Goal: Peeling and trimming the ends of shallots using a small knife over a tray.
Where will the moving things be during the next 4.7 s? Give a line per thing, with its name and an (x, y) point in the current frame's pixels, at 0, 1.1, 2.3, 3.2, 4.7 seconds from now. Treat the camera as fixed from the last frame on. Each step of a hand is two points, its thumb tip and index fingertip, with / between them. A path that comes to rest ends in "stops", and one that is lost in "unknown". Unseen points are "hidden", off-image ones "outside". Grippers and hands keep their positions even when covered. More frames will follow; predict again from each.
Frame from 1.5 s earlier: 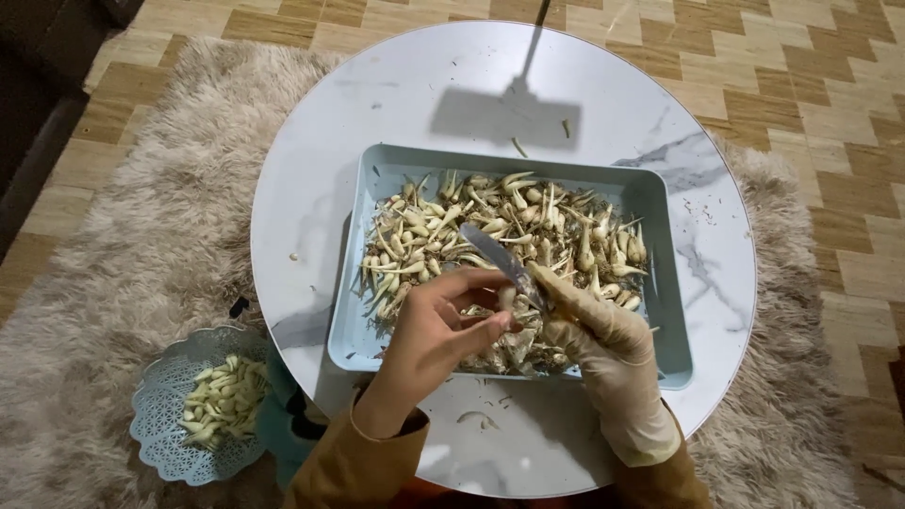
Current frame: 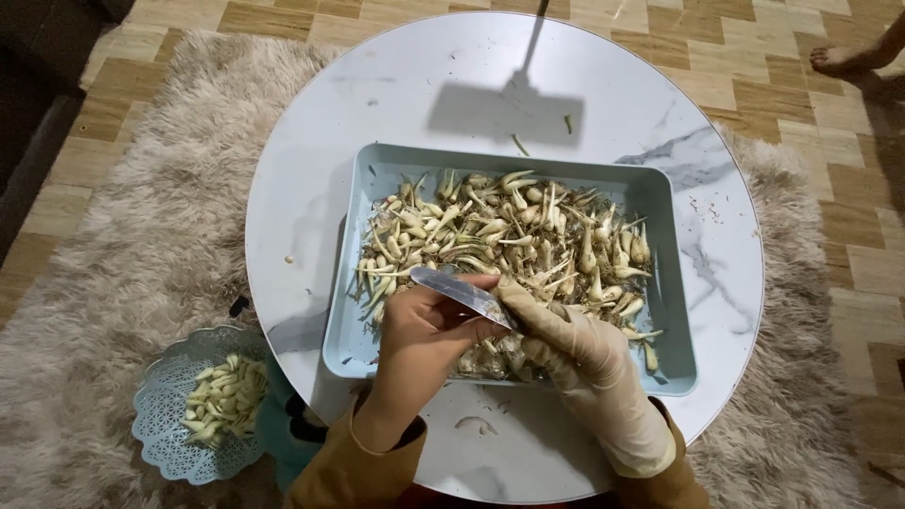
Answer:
small knife with yellow handle: (484, 303) (495, 301) (499, 290) (486, 317) (481, 313)
left hand: (503, 328)/(495, 276) (502, 322)/(500, 276) (507, 337)/(501, 310) (482, 318)/(489, 283) (483, 316)/(492, 274)
right hand: (518, 354)/(510, 306) (524, 358)/(520, 289) (533, 349)/(534, 295) (521, 364)/(508, 294) (515, 366)/(507, 311)

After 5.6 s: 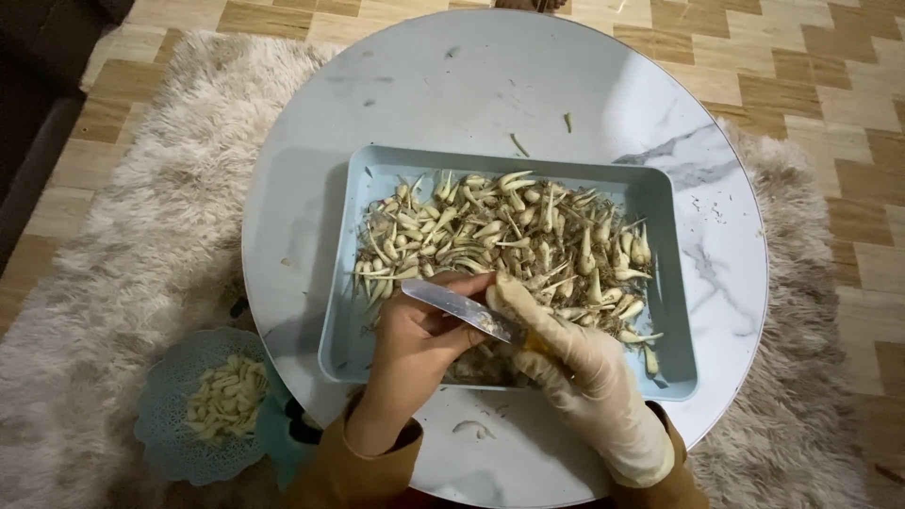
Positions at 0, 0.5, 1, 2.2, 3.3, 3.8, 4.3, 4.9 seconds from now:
small knife with yellow handle: (478, 314) (477, 307) (486, 319) (479, 332) (478, 326) (477, 319) (474, 316) (493, 327)
small pale shallot: (493, 297) (494, 296) (499, 303) (501, 310) (496, 315) hidden hidden (498, 309)
left hand: (490, 330)/(488, 276) (492, 330)/(493, 279) (498, 337)/(499, 284) (493, 347)/(497, 290) (490, 349)/(487, 306) (495, 348)/(493, 310) (492, 347)/(494, 308) (499, 340)/(500, 295)
right hand: (510, 367)/(505, 298) (512, 359)/(504, 299) (517, 369)/(519, 293) (512, 372)/(516, 293) (514, 374)/(505, 308) (516, 370)/(503, 308) (512, 360)/(501, 308) (528, 375)/(529, 306)

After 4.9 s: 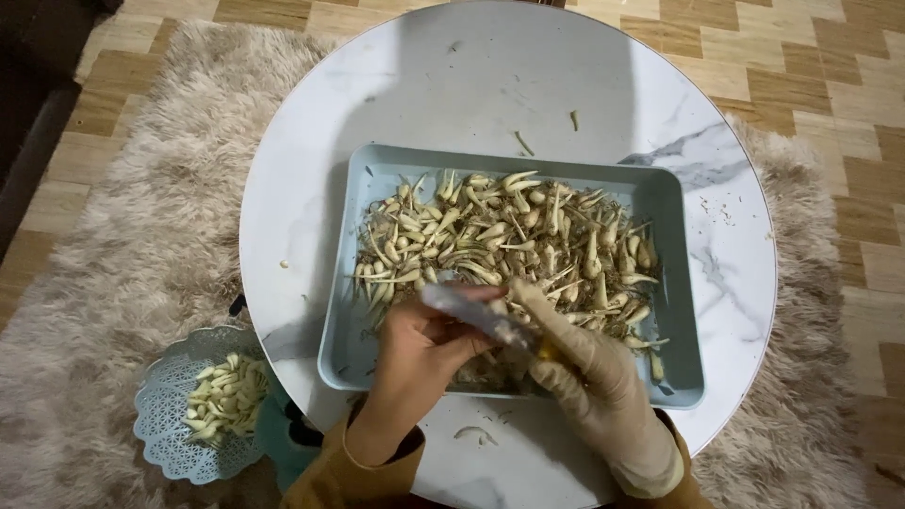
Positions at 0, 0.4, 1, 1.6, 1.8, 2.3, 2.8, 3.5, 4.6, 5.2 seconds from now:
small knife with yellow handle: (493, 324) (484, 326) (481, 316) (481, 315) (481, 314) (482, 306) (498, 288) (485, 305) (480, 325) (475, 322)
left hand: (500, 337)/(501, 292) (492, 339)/(494, 294) (500, 340)/(500, 301) (511, 352)/(507, 296) (501, 345)/(499, 296) (497, 350)/(494, 324) (501, 346)/(503, 330) (493, 342)/(497, 323) (492, 340)/(499, 290) (490, 337)/(500, 288)
right hand: (529, 373)/(531, 303) (518, 376)/(513, 301) (519, 371)/(508, 313) (522, 375)/(510, 322) (521, 371)/(513, 320) (522, 363)/(514, 310) (531, 356)/(531, 296) (519, 363)/(513, 299) (517, 378)/(515, 301) (515, 369)/(504, 301)

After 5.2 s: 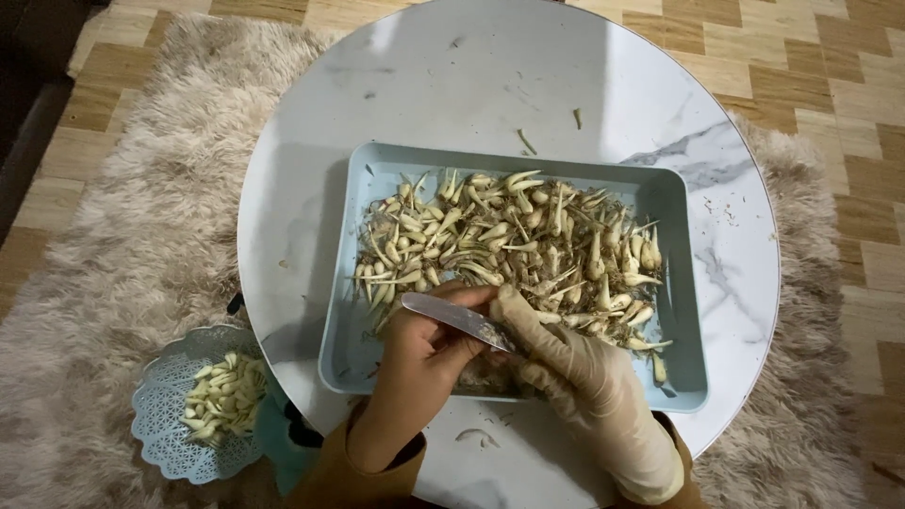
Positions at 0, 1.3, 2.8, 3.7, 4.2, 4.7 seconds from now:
small knife with yellow handle: (475, 324) (478, 316) (499, 296) (482, 335) (498, 336) (495, 335)
small pale shallot: (496, 308) hidden (495, 320) (508, 323) hidden hidden
left hand: (491, 339)/(500, 290) (489, 335)/(496, 291) (487, 321)/(510, 307) (478, 347)/(507, 311) (475, 343)/(509, 323) (468, 343)/(503, 316)
right hand: (516, 371)/(505, 303) (535, 354)/(510, 299) (536, 359)/(535, 304) (521, 380)/(516, 311) (532, 385)/(525, 311) (532, 387)/(518, 330)

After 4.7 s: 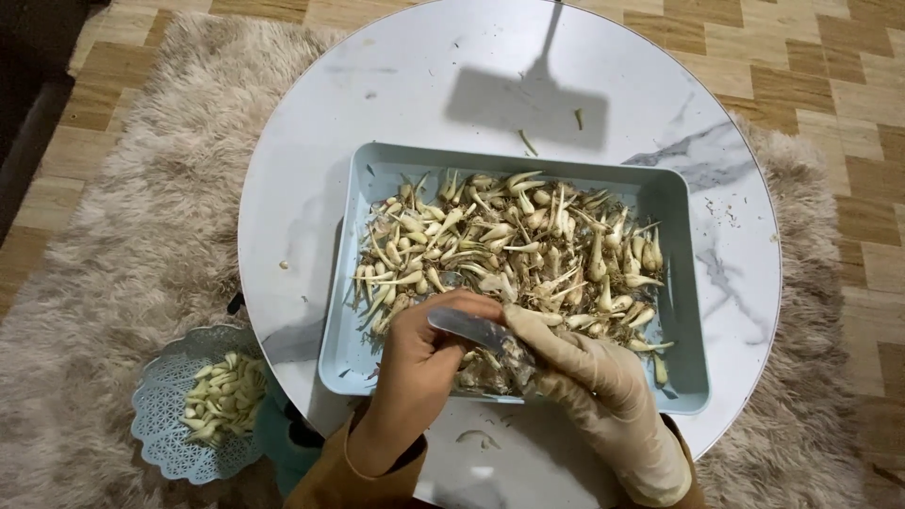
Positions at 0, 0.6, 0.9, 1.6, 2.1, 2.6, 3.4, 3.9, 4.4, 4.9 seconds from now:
left hand: (467, 344)/(503, 317) (473, 342)/(501, 327) (479, 338)/(503, 325) (482, 350)/(493, 323) (482, 347)/(492, 326) (501, 337)/(500, 321) (491, 342)/(496, 293) (499, 325)/(500, 310) (481, 334)/(501, 299) (493, 333)/(506, 306)
right hand: (532, 390)/(518, 332) (532, 388)/(522, 323) (526, 384)/(524, 307) (526, 388)/(511, 324) (520, 382)/(514, 324) (517, 387)/(509, 325) (525, 385)/(517, 318) (525, 383)/(521, 305) (525, 383)/(524, 312) (527, 377)/(521, 303)

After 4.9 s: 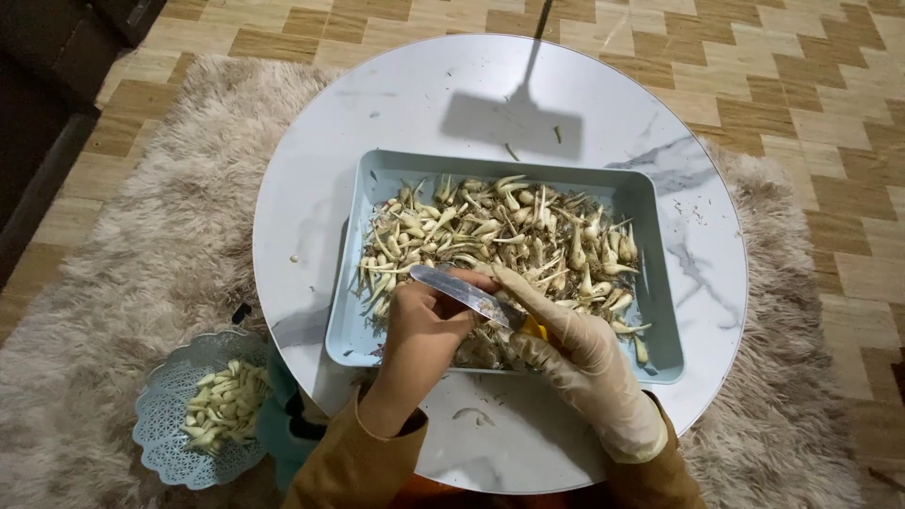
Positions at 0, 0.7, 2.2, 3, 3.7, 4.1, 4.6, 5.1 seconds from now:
small knife with yellow handle: (481, 301) (480, 298) (485, 296) (481, 306) (486, 305) (529, 266) (511, 284) (479, 312)
small pale shallot: (503, 297) (501, 296) hidden hidden (502, 296) (493, 288) (478, 287) (485, 293)
left hand: (485, 313)/(496, 287) (482, 317)/(494, 283) (475, 319)/(497, 287) (463, 326)/(494, 297) (488, 307)/(497, 286) (494, 304)/(489, 263) (471, 285)/(481, 261) (483, 308)/(489, 267)
right hand: (515, 352)/(508, 280) (511, 352)/(508, 283) (522, 353)/(516, 297) (518, 354)/(513, 300) (516, 354)/(514, 275) (547, 324)/(555, 243) (541, 337)/(544, 251) (515, 363)/(509, 290)

